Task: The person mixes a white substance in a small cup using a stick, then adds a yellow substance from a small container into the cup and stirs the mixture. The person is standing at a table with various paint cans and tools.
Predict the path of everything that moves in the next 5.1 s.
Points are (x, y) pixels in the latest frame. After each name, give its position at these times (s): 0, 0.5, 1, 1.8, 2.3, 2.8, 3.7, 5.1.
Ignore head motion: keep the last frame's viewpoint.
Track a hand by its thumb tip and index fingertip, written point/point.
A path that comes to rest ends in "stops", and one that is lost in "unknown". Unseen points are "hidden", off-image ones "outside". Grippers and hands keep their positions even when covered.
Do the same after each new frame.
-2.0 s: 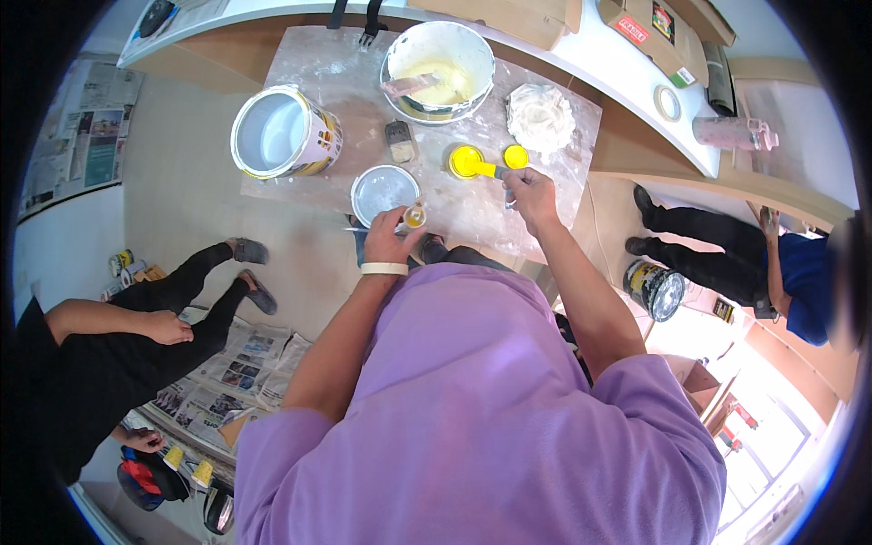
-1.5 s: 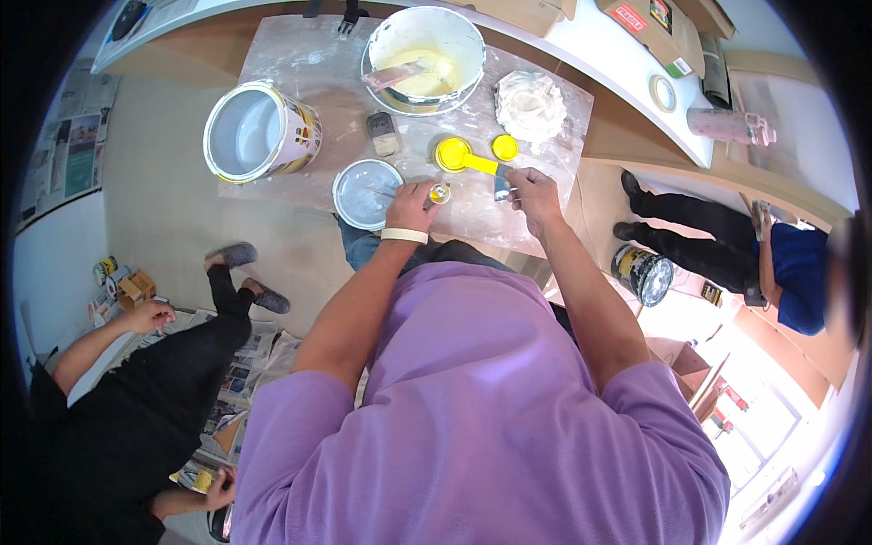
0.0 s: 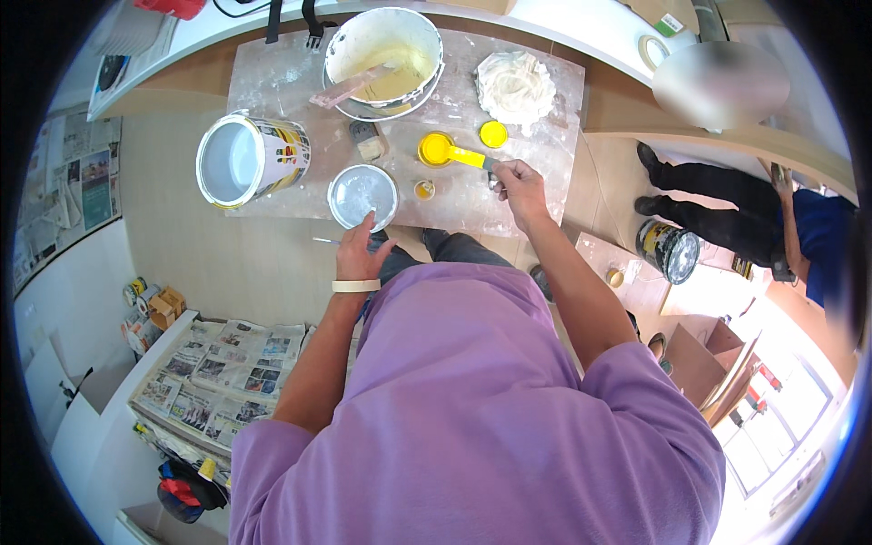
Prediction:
flat spatula coated in yellow paint: (471, 158) (456, 169) (449, 184) (444, 194) stops
thin artist's paintbrush: (335, 241) (337, 239) (340, 234) (326, 251) (321, 254) (321, 255) (322, 258) (329, 248)
left hand: (392, 241)/(371, 210) (396, 235)/(375, 208) (394, 220)/(385, 207) (370, 232)/(361, 223) (366, 232)/(357, 223) (366, 232)/(357, 223) (368, 234)/(357, 226) (382, 235)/(370, 221)
right hand: (494, 166)/(493, 171) (482, 197)/(478, 189) (476, 199)/(476, 200) (460, 204)/(460, 197) (461, 205)/(463, 202) stops

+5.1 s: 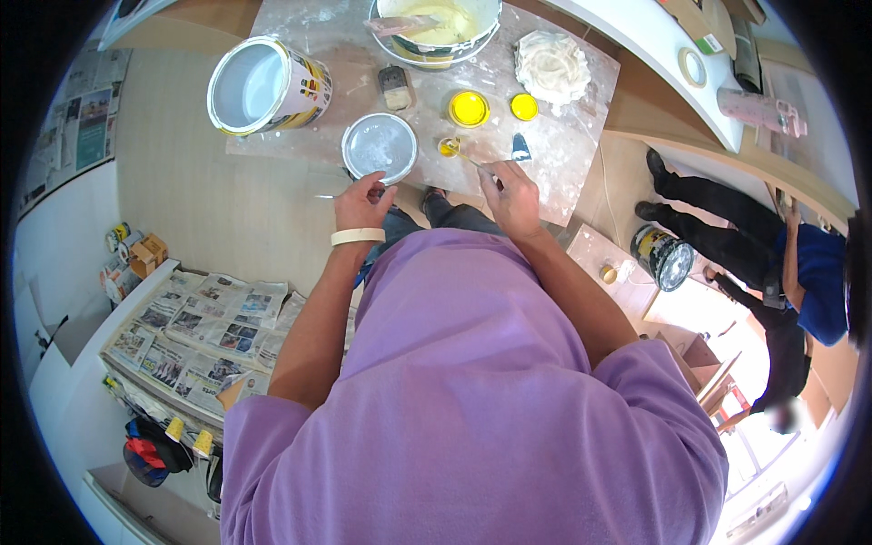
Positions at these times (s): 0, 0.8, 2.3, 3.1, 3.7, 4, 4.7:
small mixing cup: (448, 146) (448, 146) (439, 155) (490, 137) (500, 142) (525, 140) (447, 103)
flat spatula coated in yellow paint: (469, 158) (467, 157) (530, 122) hidden hidden hidden hidden
cream-coated stirring stick: (455, 140) (455, 140) (451, 145) (515, 129) hidden hidden (441, 117)
thin artist's paintbrush: (335, 196) (383, 155) (386, 147) (419, 121) hidden hidden (344, 50)
left hand: (394, 190)/(383, 173) (435, 170)/(426, 148) (446, 169)/(436, 141) (484, 152)/(484, 115) (494, 160)/(500, 125) (508, 150)/(525, 120) (427, 127)/(444, 75)
right hand: (483, 173)/(485, 169) (484, 174)/(486, 171) (544, 135)/(538, 139) (520, 139)/(524, 135) (550, 154)/(554, 148) (565, 167)/(572, 158) (458, 135)/(472, 127)

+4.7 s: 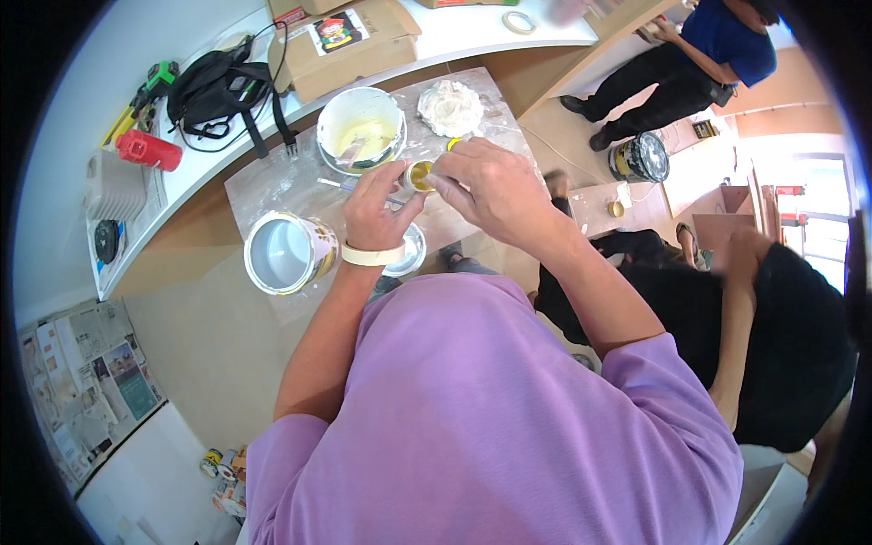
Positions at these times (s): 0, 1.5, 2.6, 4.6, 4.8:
small mixing cup: (420, 176) (330, 167) (455, 117) (415, 154) (409, 153)
cream-coated stirring stick: (428, 176) hidden hidden (448, 136) (448, 128)
thin artist's paintbrush: (342, 185) (269, 194) hidden (321, 178) (318, 181)
left hand: (419, 197)/(407, 161) (341, 177)/(318, 150) (480, 130)/(472, 94) (414, 175)/(396, 140) (408, 172)/(388, 140)
right hand: (442, 179)/(444, 171) (361, 144)/(367, 137) (508, 111)/(517, 109) (469, 118)/(475, 118) (487, 102)/(485, 108)

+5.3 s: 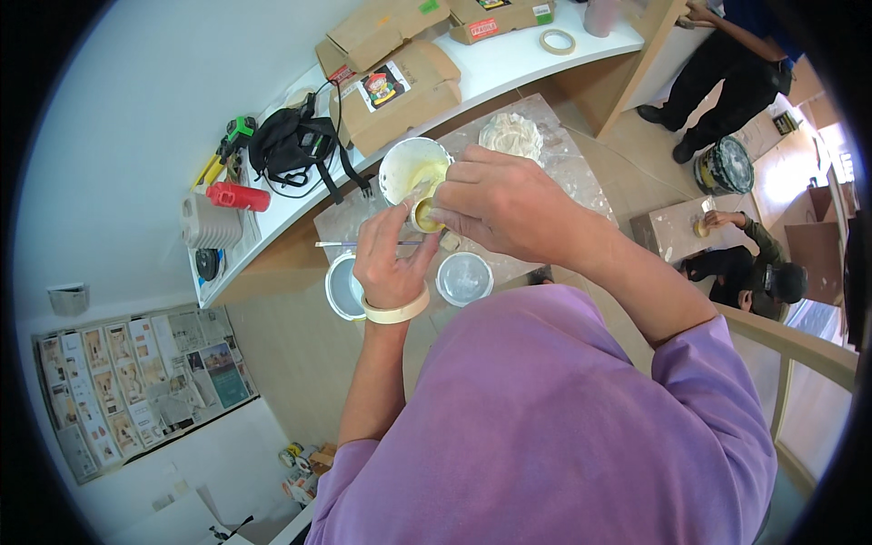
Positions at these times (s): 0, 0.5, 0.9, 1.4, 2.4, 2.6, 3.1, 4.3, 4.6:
small mixing cup: (426, 214) (437, 215) (445, 212) (454, 218) (443, 231) (442, 233) stops
cream-coated stirring stick: (445, 204) (445, 213) (451, 205) (455, 214) (440, 230) (444, 224) (442, 229) (455, 220) (461, 215)
thin artist's paintbrush: (350, 244) (360, 238) (364, 233) (377, 235) (372, 251) (371, 254) (370, 255) (378, 254) (377, 255)
left hand: (433, 231)/(408, 204) (446, 230)/(423, 204) (450, 230)/(428, 200) (459, 237)/(437, 209) (449, 246)/(426, 219) (448, 247)/(425, 221) (446, 249)/(424, 224) (453, 253)/(430, 229) (454, 255)/(429, 230)
right hand: (448, 216)/(455, 203) (464, 206)/(474, 195) (466, 204)/(474, 192) (465, 211)/(470, 201) (452, 230)/(459, 220) (456, 224)/(463, 214) (457, 233)/(462, 222) (478, 194)/(487, 193) (489, 182)/(501, 189)

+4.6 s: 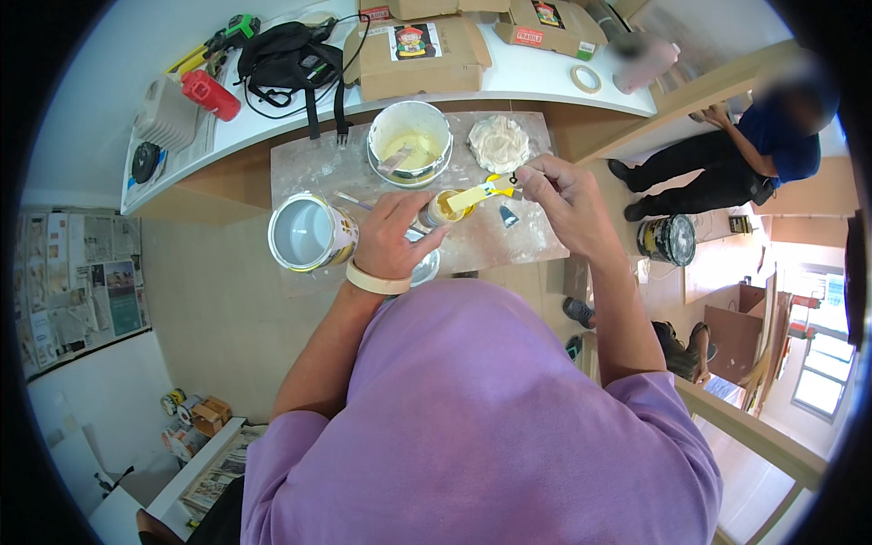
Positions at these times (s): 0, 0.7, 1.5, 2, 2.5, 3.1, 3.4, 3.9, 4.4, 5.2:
small mixing cup: (444, 208) (453, 220) (453, 249) (467, 249) (469, 250) (474, 247) (477, 245) (467, 248) (467, 248) hidden
cream-coated stirring stick: (477, 193) (462, 217) (472, 237) (475, 244) (477, 242) (480, 239) (477, 241) (471, 245) (471, 245) hidden
thin artist's paintbrush: (362, 203) (371, 209) (407, 250) (416, 261) (421, 262) (429, 260) (438, 255) (427, 306) (414, 361) hidden
left hand: (442, 230)/(430, 196) (447, 239)/(438, 205) (458, 262)/(447, 240) (464, 264)/(454, 245) (466, 263)/(456, 245) (473, 261)/(464, 244) (478, 255)/(471, 239) (463, 294)/(437, 280) (439, 324)/(419, 326) (502, 409)/(503, 405)
right hand: (520, 173)/(520, 184) (478, 213)/(485, 207) (491, 229)/(492, 229) (482, 247)/(482, 244) (487, 252)/(482, 248) (488, 236)/(490, 238) (491, 239)/(500, 239) (488, 218)/(491, 208) (555, 269)/(569, 263) (404, 540)/(393, 534)

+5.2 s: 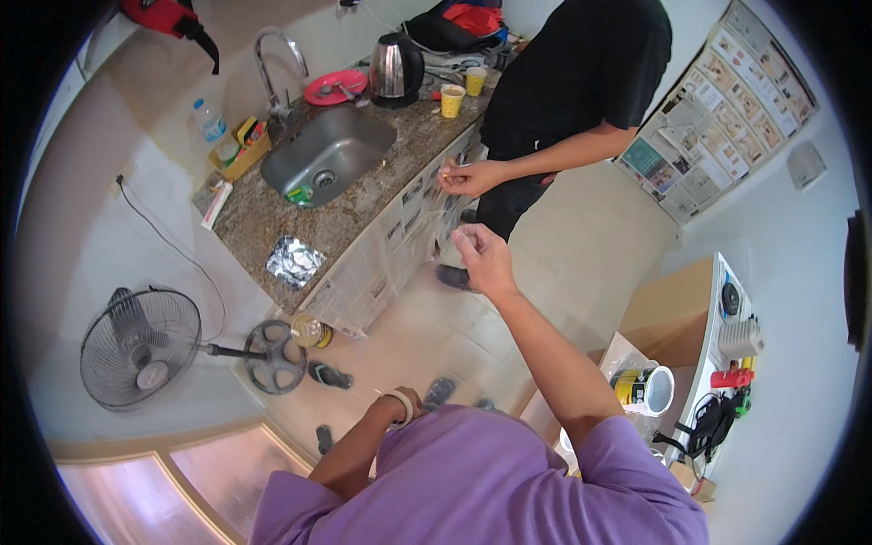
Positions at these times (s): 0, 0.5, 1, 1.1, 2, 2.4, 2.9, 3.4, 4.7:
thin artist's paintbrush: hidden hidden hidden hidden (461, 321) (419, 312) (484, 302) (388, 348) (455, 229)
white cigarette: (448, 174) (450, 188) (462, 217) (464, 223) (490, 292) (439, 297) (535, 391) (606, 367) (606, 367)
left hand: (427, 414)/(416, 410) (418, 400)/(405, 399) (415, 375)/(409, 374) (418, 370)/(414, 370) (515, 337)/(512, 305) (468, 323)/(459, 291) outside (319, 303)/(383, 254) (605, 360)/(592, 250)
right hand: (453, 238)/(461, 232) (455, 196)/(457, 185) (458, 194)/(454, 188) (459, 193)/(454, 186) (514, 309)/(517, 299) (481, 309)/(481, 297) (469, 318)/(467, 309) (522, 217)/(500, 231) (541, 265)/(522, 272)

